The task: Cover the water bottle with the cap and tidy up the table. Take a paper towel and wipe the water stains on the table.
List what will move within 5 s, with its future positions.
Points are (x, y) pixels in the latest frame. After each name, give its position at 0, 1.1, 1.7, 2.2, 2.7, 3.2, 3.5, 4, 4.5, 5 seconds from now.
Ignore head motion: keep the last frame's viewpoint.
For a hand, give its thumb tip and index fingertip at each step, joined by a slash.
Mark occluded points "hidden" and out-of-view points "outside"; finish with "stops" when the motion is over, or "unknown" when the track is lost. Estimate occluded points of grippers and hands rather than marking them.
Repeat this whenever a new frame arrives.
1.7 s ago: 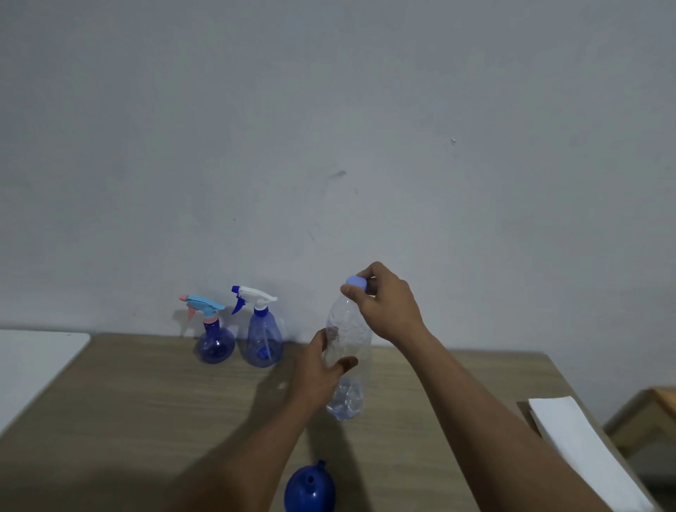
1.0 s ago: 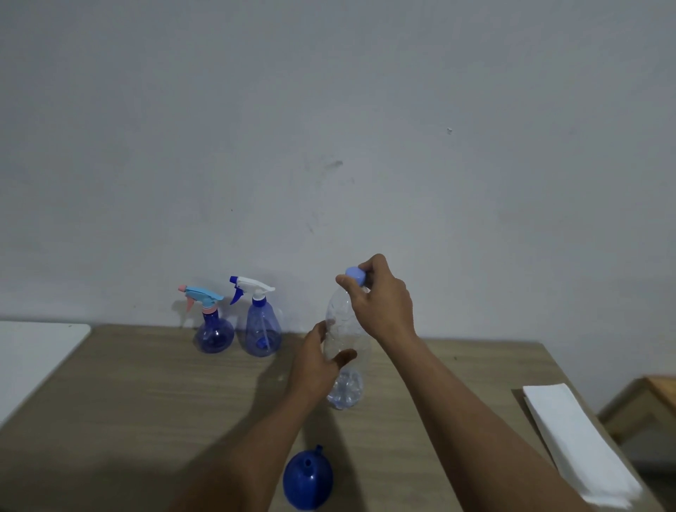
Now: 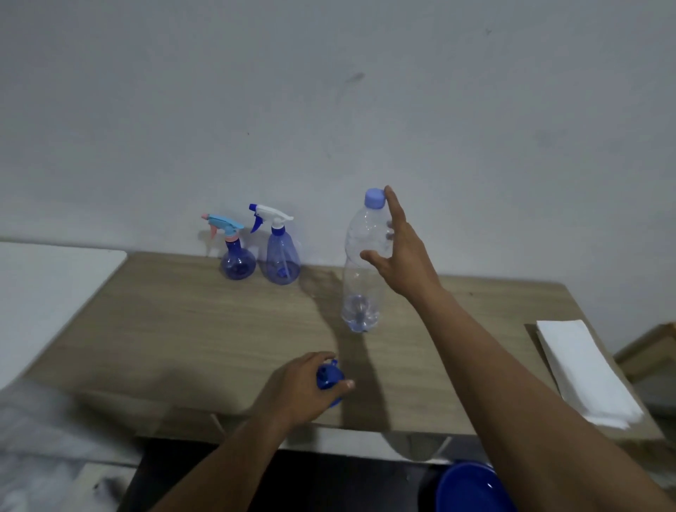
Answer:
clear plastic water bottle: (367, 264) (378, 226) stops
light blue bottle cap: (375, 198) (386, 166) stops
blue plastic funnel: (330, 380) (333, 282) (331, 277) stops
white paper towel sheet: (586, 372) (586, 372) (586, 372) (586, 372) (586, 372) (590, 361) (595, 362) (583, 367) (606, 353) (636, 341)
left hand: (354, 382)/(336, 354) (337, 285)/(331, 268) (333, 274)/(323, 262) (405, 283)/(408, 265) (539, 335)/(550, 314) (552, 352)/(549, 343) (558, 345)/(553, 348) (585, 334)/(584, 339) (635, 302)/(637, 306) (659, 282)/(665, 285)
right hand: (363, 251)/(389, 187) (377, 211)/(395, 157) (380, 217)/(413, 166) (457, 296)/(479, 286) (594, 382)/(607, 375) (579, 377)/(581, 377) (582, 372)/(582, 380) (626, 374)/(612, 368) outside/(671, 346) outside

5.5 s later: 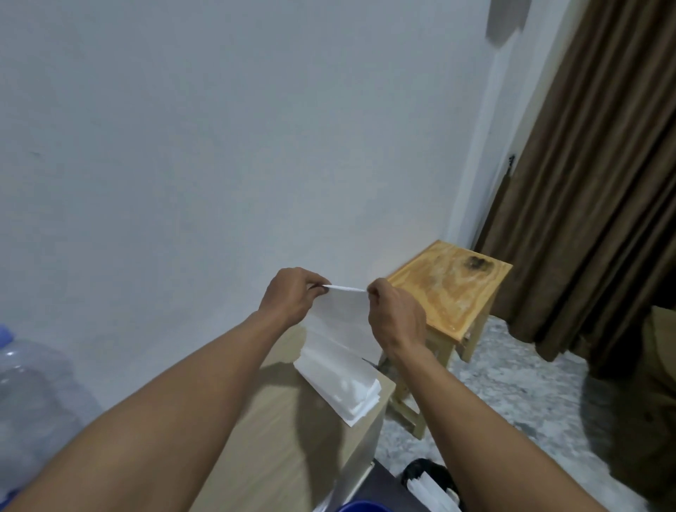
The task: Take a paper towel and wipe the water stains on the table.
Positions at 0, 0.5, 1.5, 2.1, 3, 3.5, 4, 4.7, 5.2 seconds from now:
white paper towel sheet: (342, 325) (291, 319) outside outside outside outside outside outside outside
left hand: (323, 287)/(328, 285) (259, 295)/(266, 294) outside outside outside outside/(107, 499) outside outside outside
right hand: (381, 293)/(373, 291) (341, 299)/(326, 297) outside outside outside (151, 504)/(154, 464) outside/(176, 504) outside outside

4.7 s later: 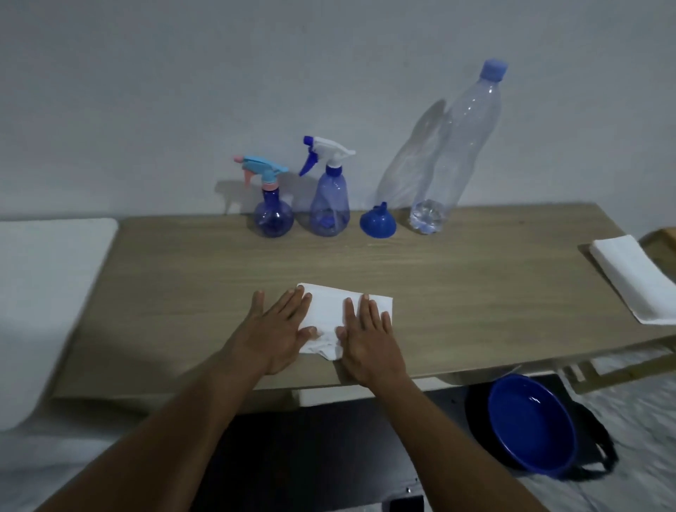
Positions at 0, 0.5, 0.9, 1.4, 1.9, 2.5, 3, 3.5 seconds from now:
white paper towel sheet: (330, 319) (246, 335) (296, 350) (454, 335) (527, 336) (607, 372) outside outside
left hand: (313, 325)/(307, 291) (231, 342)/(228, 310) (287, 357)/(273, 340) (446, 342)/(433, 310) (524, 340)/(507, 311) (597, 347)/(600, 353) outside outside
right hand: (342, 326)/(351, 295) (251, 342)/(258, 306) (309, 362)/(310, 326) (470, 343)/(462, 311) (548, 340)/(532, 319) (650, 380)/(633, 374) outside outside

